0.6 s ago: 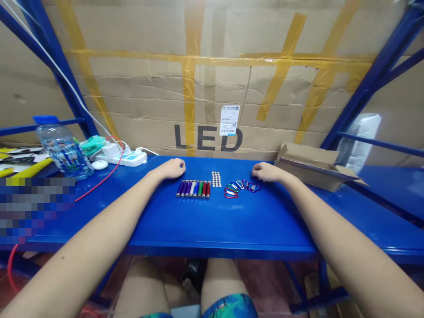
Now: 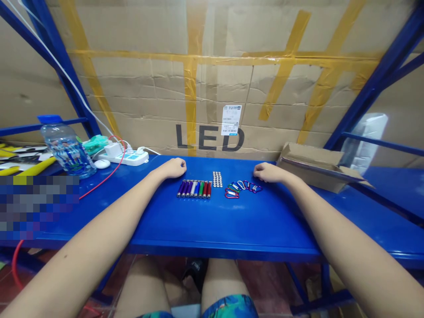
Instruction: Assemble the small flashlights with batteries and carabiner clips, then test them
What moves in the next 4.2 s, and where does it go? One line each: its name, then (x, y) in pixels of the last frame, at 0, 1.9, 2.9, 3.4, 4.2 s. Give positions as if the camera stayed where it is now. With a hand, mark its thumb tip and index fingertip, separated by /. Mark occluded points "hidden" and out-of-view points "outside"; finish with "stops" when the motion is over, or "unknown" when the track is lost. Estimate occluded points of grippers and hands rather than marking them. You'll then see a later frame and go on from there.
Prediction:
red mini flashlight: (209, 189) (209, 189) (214, 187) (216, 187) (237, 167)
left hand: (184, 170)/(185, 171) (260, 152)/(263, 156) (210, 175)/(211, 177) (209, 179)/(209, 181) (217, 182)/(224, 187)
right hand: (255, 177)/(256, 178) (241, 166)/(237, 170) (213, 195)/(219, 197) (221, 194)/(220, 194) (241, 173)/(234, 167)

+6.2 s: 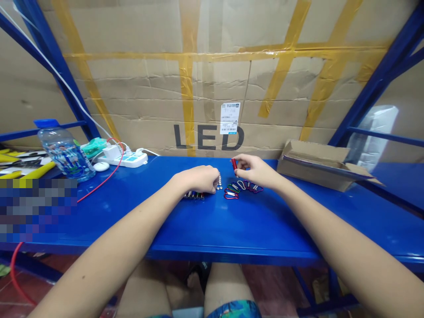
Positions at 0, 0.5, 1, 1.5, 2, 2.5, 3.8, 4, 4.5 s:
left hand: (212, 191)/(213, 192) (228, 165)/(228, 166) (231, 165)/(233, 170) (232, 167)/(234, 171) (230, 167)/(233, 167) (233, 173)/(230, 169) (234, 169)/(234, 166) (233, 169)/(233, 168) (234, 169)/(239, 163)
right hand: (237, 172)/(231, 166) (237, 173)/(234, 173) (236, 173)/(230, 175) (234, 172)/(232, 174) (237, 170)/(231, 172) (233, 169)/(228, 172) (238, 164)/(231, 164) stops

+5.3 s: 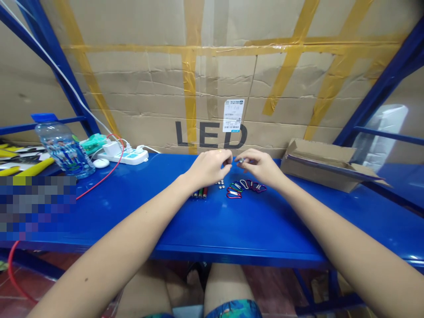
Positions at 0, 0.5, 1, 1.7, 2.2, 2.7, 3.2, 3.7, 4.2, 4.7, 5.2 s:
red mini flashlight: (242, 161) (251, 159) (243, 165) (240, 166) (241, 165) (242, 166) (241, 166) (237, 168) (238, 165) (215, 154) (204, 146)
silver flashlight end cap: hidden hidden hidden hidden hidden hidden hidden hidden hidden (208, 175) (217, 167)
left hand: (228, 164)/(230, 165) (219, 186)/(218, 186) (217, 189)/(219, 189) (234, 165)/(237, 166) (227, 165)/(229, 167) (221, 184)/(225, 188) (219, 188)/(221, 190) (232, 162)/(234, 165) (234, 164)/(231, 162) (215, 147)/(214, 152) (207, 142)/(209, 142)
right hand: (236, 164)/(236, 163) (240, 164)/(239, 162) (237, 167)/(234, 165) (237, 170)/(234, 172) (238, 169)/(233, 168) (237, 170)/(232, 169) (236, 171)/(232, 170) (232, 176)/(230, 174) (231, 170)/(234, 176) (213, 159)/(215, 166) (216, 165)/(214, 168)

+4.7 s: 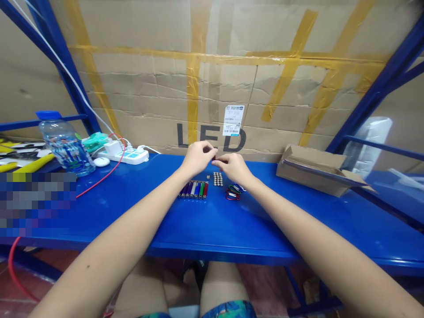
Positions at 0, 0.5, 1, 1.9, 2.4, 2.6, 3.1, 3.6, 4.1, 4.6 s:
red mini flashlight: (215, 156) (205, 149) (223, 161) (223, 164) (223, 168) (225, 164) (225, 163) (224, 166) (225, 165) (227, 163)
silver flashlight end cap: (208, 177) (217, 169) (229, 160) (228, 163) (228, 165) (229, 164) stops
left hand: (216, 150)/(215, 155) (208, 145)/(210, 145) (226, 164)/(229, 164) (225, 162)/(224, 170) (232, 160)/(226, 173) (229, 164)/(226, 168) (225, 160)/(226, 168) (227, 167)/(228, 168) (228, 166)/(224, 171) (227, 160)/(225, 169)
right hand: (214, 161)/(215, 168) (216, 167)/(214, 170) (229, 158)/(230, 160) (226, 162)/(230, 165) (226, 165)/(231, 166) (226, 163)/(232, 166) stops

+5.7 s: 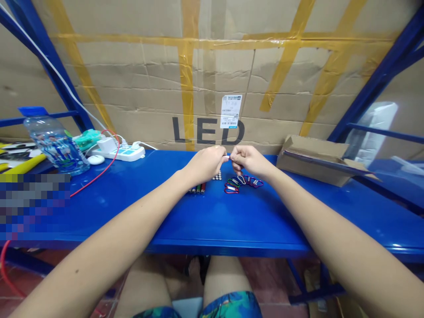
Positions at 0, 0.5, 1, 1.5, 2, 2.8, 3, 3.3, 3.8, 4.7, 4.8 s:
red mini flashlight: (225, 155) (218, 143) (217, 143) (218, 143) (229, 160) (223, 153) (223, 152) (225, 152) (221, 143) stops
silver flashlight end cap: (229, 156) (223, 141) (222, 142) (222, 143) (235, 160) (228, 153) (227, 151) (229, 151) (226, 145) (235, 145) (234, 147)
red carabiner clip: (231, 190) (231, 190) (226, 190) (227, 201) (241, 162) (232, 156) (231, 157) (233, 155) (232, 152) (242, 150) (241, 152)
left hand: (226, 157)/(225, 159) (217, 146)/(219, 145) (219, 145)/(220, 145) (221, 144)/(222, 145) (230, 161)/(237, 158) (227, 156)/(221, 160) (226, 155)/(220, 160) (229, 155)/(221, 160) (224, 147)/(225, 146) (221, 148)/(221, 148) (218, 145)/(220, 144)
right hand: (225, 155)/(235, 159) (222, 170)/(231, 172) (230, 196)/(232, 194) (228, 197)/(229, 199) (233, 161)/(237, 161) (226, 149)/(236, 157) (226, 148)/(233, 156) (227, 146)/(235, 155) (234, 147)/(235, 154) (240, 138)/(242, 147) (238, 140)/(240, 147)

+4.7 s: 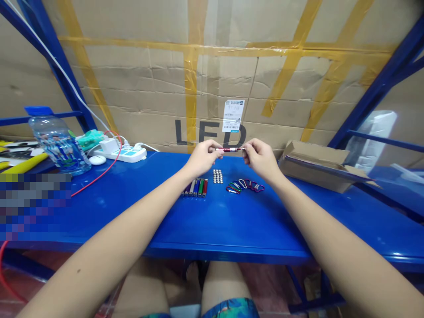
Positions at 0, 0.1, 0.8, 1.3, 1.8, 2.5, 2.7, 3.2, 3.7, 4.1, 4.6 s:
red mini flashlight: (226, 150) (225, 149) (224, 151) (228, 160) (224, 167) (223, 168) (222, 164) (222, 167) (222, 165) (228, 159) (228, 163)
red carabiner clip: (244, 154) (243, 156) (238, 160) hidden hidden hidden hidden hidden hidden hidden hidden
left hand: (223, 151)/(223, 151) (220, 149)/(222, 148) (221, 148)/(222, 148) (228, 159)/(232, 159) (209, 128)/(225, 140) (200, 128)/(223, 143) stops
right hand: (243, 143)/(244, 151) (240, 144)/(242, 151) (235, 148)/(236, 158) (229, 163)/(228, 168) (225, 171)/(223, 175) (223, 170)/(229, 176) (225, 168)/(228, 174) (223, 171)/(223, 178) (223, 168)/(226, 175) (229, 162)/(231, 168) (230, 166)/(229, 171)

